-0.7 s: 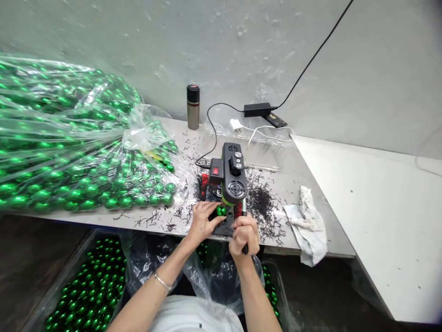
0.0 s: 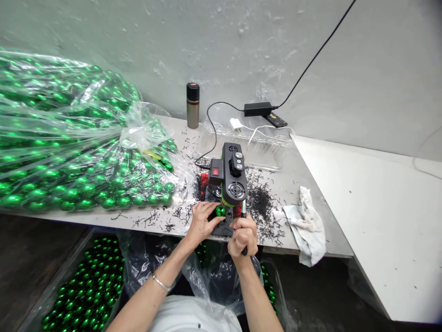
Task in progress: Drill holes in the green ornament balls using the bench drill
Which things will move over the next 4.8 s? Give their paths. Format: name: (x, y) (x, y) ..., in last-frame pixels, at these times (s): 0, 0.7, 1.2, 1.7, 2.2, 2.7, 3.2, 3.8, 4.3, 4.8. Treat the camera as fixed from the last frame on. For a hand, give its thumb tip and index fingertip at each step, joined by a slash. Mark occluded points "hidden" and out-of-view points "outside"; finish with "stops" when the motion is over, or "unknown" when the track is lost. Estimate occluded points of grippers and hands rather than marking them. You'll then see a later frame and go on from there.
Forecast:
drill feed lever with black grip: (244, 247) (247, 248) (259, 245) (256, 244) (257, 246) (255, 246) (246, 247) (244, 247) (247, 249) (259, 244)
green ornament ball: (220, 210) (221, 213) (200, 275) hidden hidden hidden hidden hidden hidden hidden
green ornament ball: hidden hidden hidden (167, 166) (205, 212) (219, 214) (221, 211) (221, 210) (220, 213) (202, 280)
left hand: (223, 215)/(221, 205) (223, 214)/(221, 204) (195, 213)/(196, 201) (178, 169)/(177, 167) (211, 210)/(210, 202) (221, 215)/(220, 205) (222, 216)/(221, 206) (223, 216)/(221, 207) (222, 215)/(222, 205) (205, 223)/(201, 204)
right hand: (242, 235)/(232, 238) (245, 232)/(236, 240) (251, 220)/(242, 237) (250, 220)/(241, 236) (251, 221)/(241, 236) (248, 223)/(239, 237) (245, 232)/(234, 238) (243, 236)/(232, 239) (245, 231)/(237, 240) (251, 219)/(243, 237)

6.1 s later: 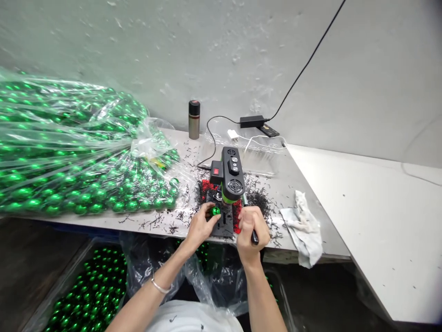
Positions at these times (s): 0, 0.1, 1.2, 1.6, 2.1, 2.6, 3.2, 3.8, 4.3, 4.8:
drill feed lever with black grip: (253, 235) (254, 236) (237, 239) (262, 231) (252, 238) (252, 238) (259, 232) (257, 234) (255, 237) (244, 243)
green ornament ball: (215, 211) (218, 212) (220, 212) (218, 232) (204, 266) hidden hidden hidden hidden hidden
green ornament ball: hidden hidden hidden hidden hidden (186, 194) (205, 208) (212, 210) (221, 212) (221, 214)
left hand: (218, 215)/(215, 206) (220, 215)/(219, 205) (224, 218)/(222, 209) (224, 241)/(225, 225) (178, 182)/(179, 181) (186, 192)/(188, 185) (205, 205)/(204, 204) (215, 212)/(213, 205) (222, 216)/(221, 207) (223, 217)/(222, 208)
right hand: (247, 215)/(241, 230) (247, 216)/(240, 231) (235, 231)/(229, 234) (251, 210)/(244, 224) (246, 217)/(239, 232) (246, 218)/(238, 233) (249, 210)/(244, 227) (248, 212)/(243, 228) (247, 216)/(241, 230) (242, 230)/(233, 236)

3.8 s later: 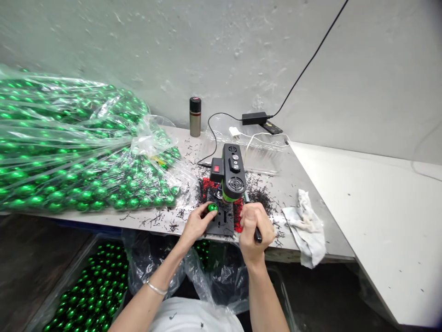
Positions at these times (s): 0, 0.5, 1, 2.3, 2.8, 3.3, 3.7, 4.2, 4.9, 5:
drill feed lever with black grip: (257, 233) (255, 236) (244, 242) (252, 238) (251, 239) (251, 239) (250, 238) (249, 240) (244, 243) (243, 243)
green ornament ball: (213, 208) (221, 211) (222, 212) hidden hidden hidden hidden hidden hidden hidden
green ornament ball: hidden hidden hidden hidden (177, 168) (201, 208) (217, 211) (221, 212) stops
left hand: (215, 210)/(213, 203) (223, 215)/(222, 206) (224, 216)/(222, 207) (169, 170)/(173, 168) (182, 169)/(183, 164) (204, 205)/(201, 202) (219, 216)/(218, 206) (222, 215)/(221, 206) stops
right hand: (248, 211)/(242, 228) (247, 215)/(240, 230) (242, 229)/(233, 235) (246, 216)/(240, 232) (246, 218)/(239, 233) (245, 218)/(237, 231) (245, 219)/(237, 232) (243, 221)/(236, 233) (242, 230)/(232, 235) (242, 230)/(232, 236)

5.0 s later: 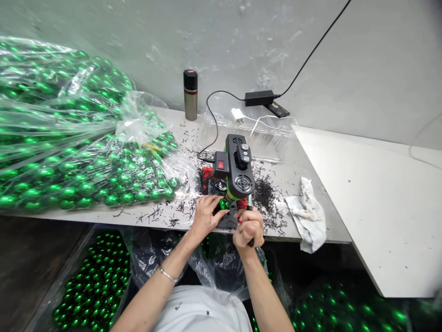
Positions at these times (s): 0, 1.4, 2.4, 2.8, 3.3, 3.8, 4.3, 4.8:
drill feed lever with black grip: (251, 240) (264, 241) (263, 240) (263, 239) (263, 240) (252, 238) (251, 237) (248, 239)
left hand: (227, 209)/(224, 198) (176, 149)/(173, 153) (222, 209)/(219, 198) (223, 207)/(223, 196) (226, 208)/(223, 199) stops
right hand: (249, 226)/(238, 231) (256, 215)/(249, 232) (257, 216)/(246, 227) (256, 217)/(246, 230) (256, 216)/(248, 231) (249, 225)/(239, 231) (250, 226)/(240, 230) (245, 226)/(238, 232)

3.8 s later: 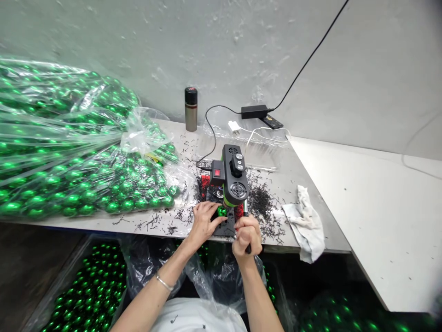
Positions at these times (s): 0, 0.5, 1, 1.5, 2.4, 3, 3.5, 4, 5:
drill feed lever with black grip: (248, 245) (247, 244) (244, 245) (261, 242) (259, 242) (258, 244) (258, 245) (251, 247) (263, 245)
green ornament ball: (222, 211) (220, 212) (220, 219) (191, 290) hidden hidden hidden hidden hidden
green ornament ball: hidden hidden hidden hidden (184, 193) (220, 210) (220, 208) (221, 212) (220, 249)
left hand: (224, 216)/(222, 206) (225, 215)/(222, 206) (225, 213)/(223, 204) (194, 204)/(196, 194) (185, 191)/(188, 189) (222, 215)/(223, 205) (223, 213)/(220, 208) (224, 215)/(221, 206) (224, 260)/(220, 227)
right hand: (245, 232)/(236, 238) (246, 233)/(236, 237) (241, 232)/(234, 239) (254, 218)/(245, 233) (254, 219)/(243, 233) (251, 221)/(242, 235) (251, 223)/(242, 236) (247, 228)/(238, 238) (256, 218)/(249, 236)

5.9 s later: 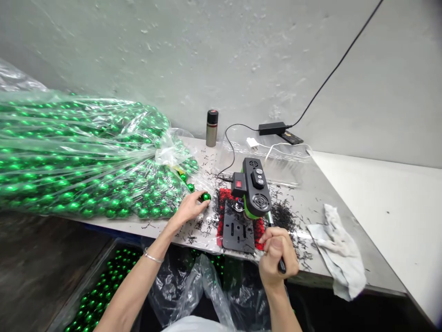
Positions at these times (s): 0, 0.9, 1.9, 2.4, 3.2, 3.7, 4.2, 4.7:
drill feed lever with black grip: (280, 263) (281, 263) (270, 263) (282, 262) stops
green ornament ball: (206, 197) (242, 225) (243, 227) (223, 292) hidden hidden hidden hidden
green ornament ball: (191, 187) (191, 187) (191, 187) (191, 187) (207, 205) (220, 225) (219, 222) (237, 224)
left hand: (210, 200)/(209, 195) (242, 229)/(241, 221) (244, 228)/(241, 219) (219, 224)/(218, 210) (207, 201)/(210, 198) (217, 217)/(224, 216) (220, 218)/(220, 210) (241, 228)/(239, 218)
right hand: (274, 237)/(265, 253) (271, 238)/(265, 252) (267, 246)/(258, 254) (276, 236)/(267, 252) (274, 238)/(265, 252) stops

